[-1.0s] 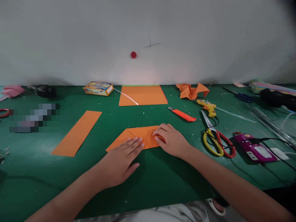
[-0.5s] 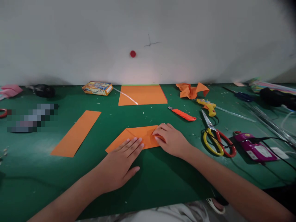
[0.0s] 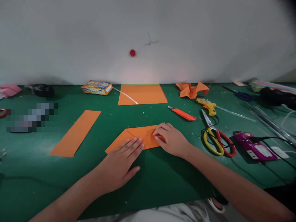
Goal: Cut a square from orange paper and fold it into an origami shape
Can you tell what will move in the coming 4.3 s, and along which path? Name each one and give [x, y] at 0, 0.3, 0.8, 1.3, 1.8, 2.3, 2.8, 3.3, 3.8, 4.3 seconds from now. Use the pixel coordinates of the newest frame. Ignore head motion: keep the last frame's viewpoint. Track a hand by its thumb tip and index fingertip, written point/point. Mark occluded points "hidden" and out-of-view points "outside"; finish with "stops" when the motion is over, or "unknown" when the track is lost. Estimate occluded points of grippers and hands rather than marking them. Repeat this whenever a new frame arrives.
folded orange origami paper: [139, 137] [138, 136] [144, 137] [140, 144] [140, 144] [147, 145] [153, 144] [148, 145] [141, 148] [142, 146]
left hand: [139, 166]/[146, 146] [140, 172]/[146, 146] [128, 177]/[134, 149] [113, 156]/[117, 145] [129, 134]/[125, 134] [142, 152]/[150, 138] [148, 167]/[158, 140] [146, 156]/[153, 130] [136, 136]/[140, 124] [136, 138]/[143, 129]
right hand: [158, 136]/[155, 137] [152, 151]/[145, 136] [170, 169]/[163, 143] [173, 147]/[165, 132] [168, 145]/[167, 146] [167, 144]/[169, 145] [167, 145]/[168, 145] [168, 145]/[171, 146] [169, 146]/[168, 146] [170, 147]/[168, 149]

